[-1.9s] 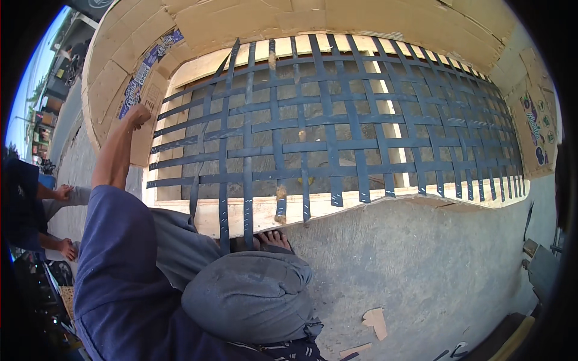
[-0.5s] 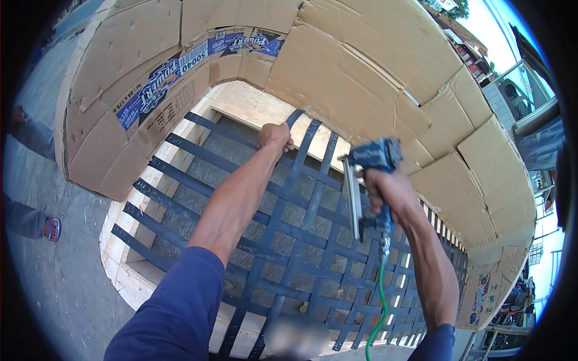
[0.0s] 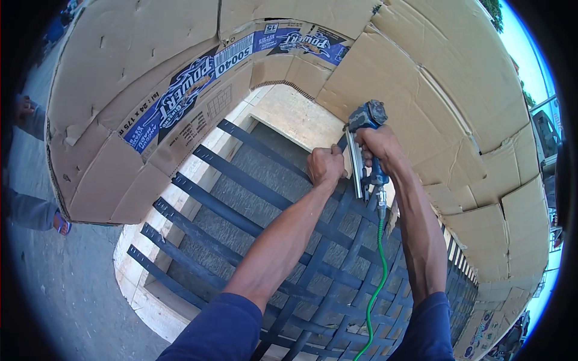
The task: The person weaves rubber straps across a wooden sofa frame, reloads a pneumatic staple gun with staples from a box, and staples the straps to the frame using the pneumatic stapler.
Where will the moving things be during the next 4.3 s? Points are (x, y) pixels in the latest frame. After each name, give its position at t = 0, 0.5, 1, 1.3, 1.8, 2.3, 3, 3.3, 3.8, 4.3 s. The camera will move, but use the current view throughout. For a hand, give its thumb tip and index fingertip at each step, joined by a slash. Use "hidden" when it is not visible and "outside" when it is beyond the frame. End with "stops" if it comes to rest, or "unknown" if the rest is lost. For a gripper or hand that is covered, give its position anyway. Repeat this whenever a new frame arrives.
blue pneumatic staple gun: (368, 140) (369, 143) (367, 142) (366, 143) (368, 150) (360, 350) outside outside outside outside
black rubber strap: (303, 230) (302, 229) (302, 229) (301, 229) (301, 232) (262, 257) (266, 268) (266, 286) (269, 287) (262, 301)
left hand: (335, 145)/(339, 164) (335, 143)/(339, 163) (336, 141)/(341, 163) (336, 141)/(339, 162) (335, 140)/(339, 160) (284, 196)/(278, 179) (233, 331)/(231, 333) (235, 348)/(234, 345) (245, 345)/(236, 334) (226, 358)/(222, 357)
right hand: (360, 136)/(363, 144) (360, 138)/(362, 143) (359, 138)/(360, 144) (357, 142)/(358, 148) (357, 147)/(359, 151) (353, 353)/(349, 350) outside outside outside outside

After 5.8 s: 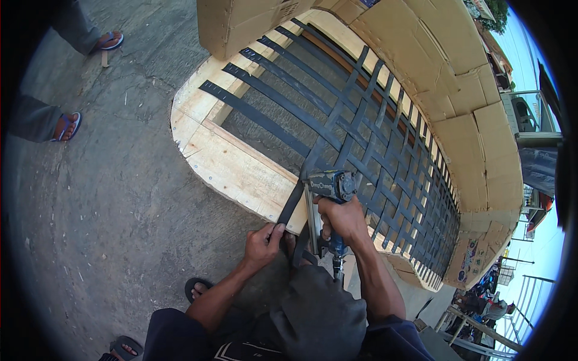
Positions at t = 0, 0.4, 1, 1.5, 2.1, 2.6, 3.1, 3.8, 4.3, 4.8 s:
blue pneumatic staple gun: (331, 202) (334, 205) (329, 203) (328, 201) (324, 210) (328, 208) (315, 228) (322, 250) (396, 253) (329, 338)
left hand: (281, 225)/(280, 232) (281, 223)/(278, 230) (283, 224)/(281, 230) (284, 225)/(282, 232) (285, 225)/(283, 231) (284, 225)/(282, 229) (282, 225)/(281, 229) (271, 231)/(266, 235) (336, 187)/(338, 157) (318, 171)/(327, 149)
right hand: (320, 205)/(318, 204) (322, 200)/(323, 211) (321, 199)/(325, 210) (322, 203)/(325, 212) (322, 208)/(326, 217) (326, 207)/(328, 214) (314, 225)/(319, 234) (318, 242)/(320, 249) (384, 251)/(382, 256) (315, 341)/(316, 337)

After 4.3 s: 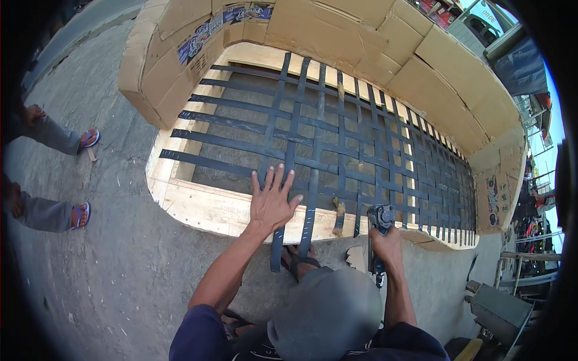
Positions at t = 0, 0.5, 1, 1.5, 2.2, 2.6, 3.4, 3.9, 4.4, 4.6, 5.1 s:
blue pneumatic staple gun: (380, 229) (347, 332) outside outside stops
black rubber strap: hidden hidden outside outside outside (281, 351) (224, 277) (235, 264) (237, 238) (239, 229) (240, 222)
left hand: (296, 191)/(288, 164) (282, 183)/(283, 160) (246, 162)/(236, 156) (276, 211)/(270, 198) (294, 271)/(291, 260) (283, 290)/(297, 277) (243, 220)/(240, 221) (239, 232)/(242, 227) (233, 191)/(221, 183) (248, 173)/(237, 181) (242, 173)/(245, 176)
right hand: (373, 232)/(377, 237) (339, 340)/(344, 337) outside outside outside (276, 350)/(274, 343) (257, 260)/(259, 247) (246, 191)/(247, 189) (252, 153)/(251, 150) (251, 151)/(252, 154) (245, 145)/(247, 152)

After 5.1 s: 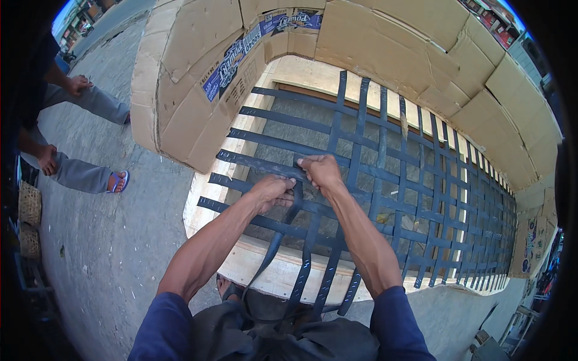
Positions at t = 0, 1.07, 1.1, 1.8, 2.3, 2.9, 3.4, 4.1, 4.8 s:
blue pneumatic staple gun: outside outside outside outside outside outside (426, 346) (343, 67) (339, 71)
black rubber strap: (282, 230) (301, 204) (301, 202) (303, 181) (264, 138) (270, 170) (295, 174) (321, 168) (319, 174)
left hand: (294, 181)/(297, 184) (312, 135)/(310, 138) (313, 137)/(309, 139) (313, 138)/(310, 143) (289, 109)/(283, 104) (272, 102)/(267, 100) (326, 83)/(313, 88) (328, 89)/(326, 99) (328, 92)/(325, 100)
right hand: (302, 153)/(303, 160) (317, 116)/(323, 123) (318, 111)/(323, 119) (339, 80)/(348, 73) outside outside (419, 347)/(412, 355) (340, 68)/(343, 73) (336, 75)/(339, 77)

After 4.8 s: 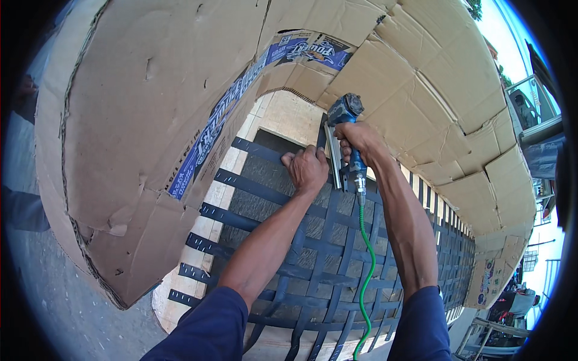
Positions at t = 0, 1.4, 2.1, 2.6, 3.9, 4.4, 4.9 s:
blue pneumatic staple gun: (345, 132) outside outside outside outside outside outside
black rubber strap: (297, 242) (274, 263) (288, 277) stops
left hand: (321, 149)/(315, 156) (254, 330)/(254, 330) (266, 356)/(269, 359) outside (269, 355)/(270, 359) stops
right hand: (338, 133)/(342, 137) (337, 359)/(331, 349) (288, 358)/(288, 349) outside/(286, 357) outside outside outside

